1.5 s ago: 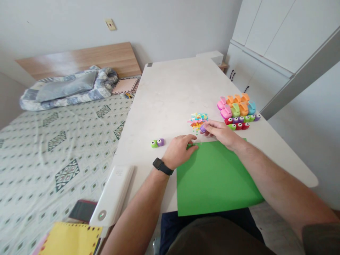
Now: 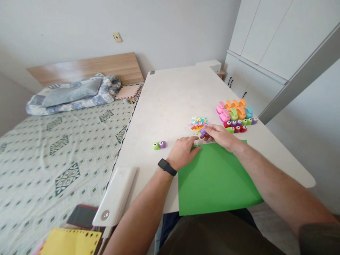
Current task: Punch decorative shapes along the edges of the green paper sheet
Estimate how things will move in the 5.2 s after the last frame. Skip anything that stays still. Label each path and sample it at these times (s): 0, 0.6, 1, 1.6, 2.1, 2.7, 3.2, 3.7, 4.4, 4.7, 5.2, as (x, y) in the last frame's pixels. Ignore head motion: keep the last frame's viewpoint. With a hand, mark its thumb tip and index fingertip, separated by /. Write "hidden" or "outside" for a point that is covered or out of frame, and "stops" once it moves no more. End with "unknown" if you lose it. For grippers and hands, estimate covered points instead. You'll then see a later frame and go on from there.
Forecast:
small purple craft punch: (203, 132) (244, 114) (252, 128) (250, 128) stops
small green craft punch: (156, 146) (156, 146) (156, 146) (156, 146) (156, 146) (164, 127) (204, 138) stops
left hand: (200, 148)/(200, 140) (198, 148)/(197, 149) stops
right hand: (204, 126)/(201, 134) (239, 118)/(244, 110) (251, 130)/(251, 126) (242, 121)/(242, 115) (156, 149)/(158, 141) (163, 131)/(164, 127) (205, 144)/(201, 136) (205, 145)/(199, 137) stops

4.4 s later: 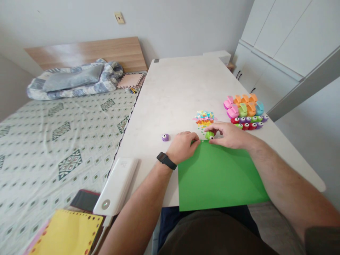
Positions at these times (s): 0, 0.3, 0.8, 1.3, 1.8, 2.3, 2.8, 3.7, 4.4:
left hand: (199, 141)/(199, 143) (200, 141)/(198, 143) (200, 141)/(198, 143) (200, 141)/(199, 143) (200, 141)/(199, 143) (200, 141)/(199, 143) (200, 141)/(199, 142) (200, 141)/(199, 143) (212, 149)/(205, 135)
right hand: (210, 141)/(205, 132) (211, 141)/(205, 131) (210, 142)/(203, 132) (210, 141)/(203, 132) (209, 144)/(202, 134) (208, 145)/(201, 135) (208, 144)/(202, 136) (208, 145)/(205, 140) (208, 145)/(204, 141)

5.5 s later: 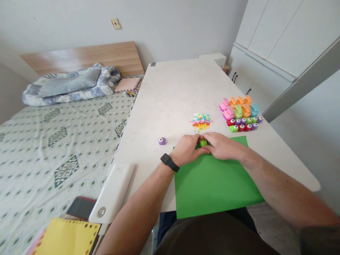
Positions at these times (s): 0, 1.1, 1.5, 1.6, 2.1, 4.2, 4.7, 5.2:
small green craft punch: (203, 142) (205, 130) (204, 131) (204, 131) (206, 128) hidden (261, 126) (259, 128)
left hand: (211, 150)/(204, 142) (203, 147)/(203, 140) (203, 147)/(205, 137) (203, 147)/(205, 135) (201, 146)/(199, 142) (198, 147)/(197, 145) stops
right hand: (203, 147)/(201, 143) (206, 126)/(205, 131) (205, 125)/(205, 133) (206, 125)/(205, 133) (208, 123)/(205, 128) unknown

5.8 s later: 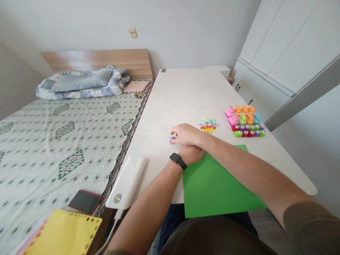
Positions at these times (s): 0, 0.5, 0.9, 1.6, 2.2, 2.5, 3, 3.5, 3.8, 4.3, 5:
green paper sheet: (220, 183) (222, 179) (221, 176) stops
small purple craft punch: (172, 140) (192, 124) (211, 139) (212, 141) (211, 144) stops
left hand: (204, 148)/(207, 141) (206, 148)/(206, 147) (205, 145)/(205, 147) (205, 145)/(204, 147) (205, 145)/(204, 147) (206, 146)/(205, 147) (206, 146)/(206, 147) (207, 145)/(206, 147) (206, 145)/(206, 147) (218, 155)/(209, 144) (219, 153)/(212, 146)
right hand: (172, 143)/(172, 137) (193, 125)/(193, 123) (213, 142)/(212, 138) (215, 145)/(212, 141) (215, 148)/(211, 144) (213, 149)/(210, 142) (214, 150)/(209, 144) (213, 150)/(211, 146) stops

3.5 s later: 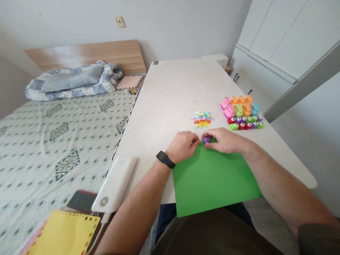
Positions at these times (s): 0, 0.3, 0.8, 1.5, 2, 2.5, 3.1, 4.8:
small purple craft punch: (206, 140) (205, 140) (206, 141) (204, 141) (205, 141) (207, 131) (207, 127) (215, 116)
left hand: (199, 142)/(199, 143) (198, 142)/(198, 143) (210, 151)/(202, 140) (212, 149)/(205, 142) (212, 149)/(205, 142) (204, 147)/(202, 134) (203, 146)/(202, 140) (204, 145)/(201, 145)
right hand: (206, 147)/(204, 142) (205, 146)/(204, 143) (205, 146)/(204, 143) (205, 146)/(205, 143) (204, 146)/(203, 142) (205, 135)/(204, 133) (209, 121)/(205, 129) (219, 113)/(213, 115)

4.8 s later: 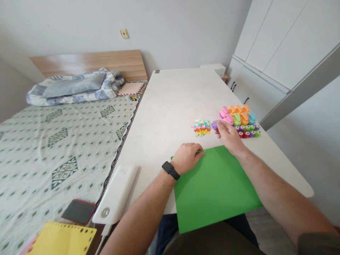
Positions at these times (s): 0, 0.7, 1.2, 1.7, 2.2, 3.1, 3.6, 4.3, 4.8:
green paper sheet: (214, 186) (216, 185) (216, 187) (216, 187) (218, 179) (217, 180) (217, 184) (216, 185) (212, 187)
small purple craft punch: (215, 125) (250, 117) (263, 134) stops
large pink craft punch: (224, 112) (224, 112) (224, 112) (224, 112) (224, 112) (224, 112) (223, 111) (208, 113) (203, 139)
right hand: (219, 123)/(213, 124) (251, 118)/(251, 113) (265, 133)/(264, 130) (263, 135)/(264, 129) (276, 127)/(276, 122) (234, 116)/(235, 117) (217, 110)/(223, 106) (209, 107)/(214, 108) (201, 141)/(197, 132)

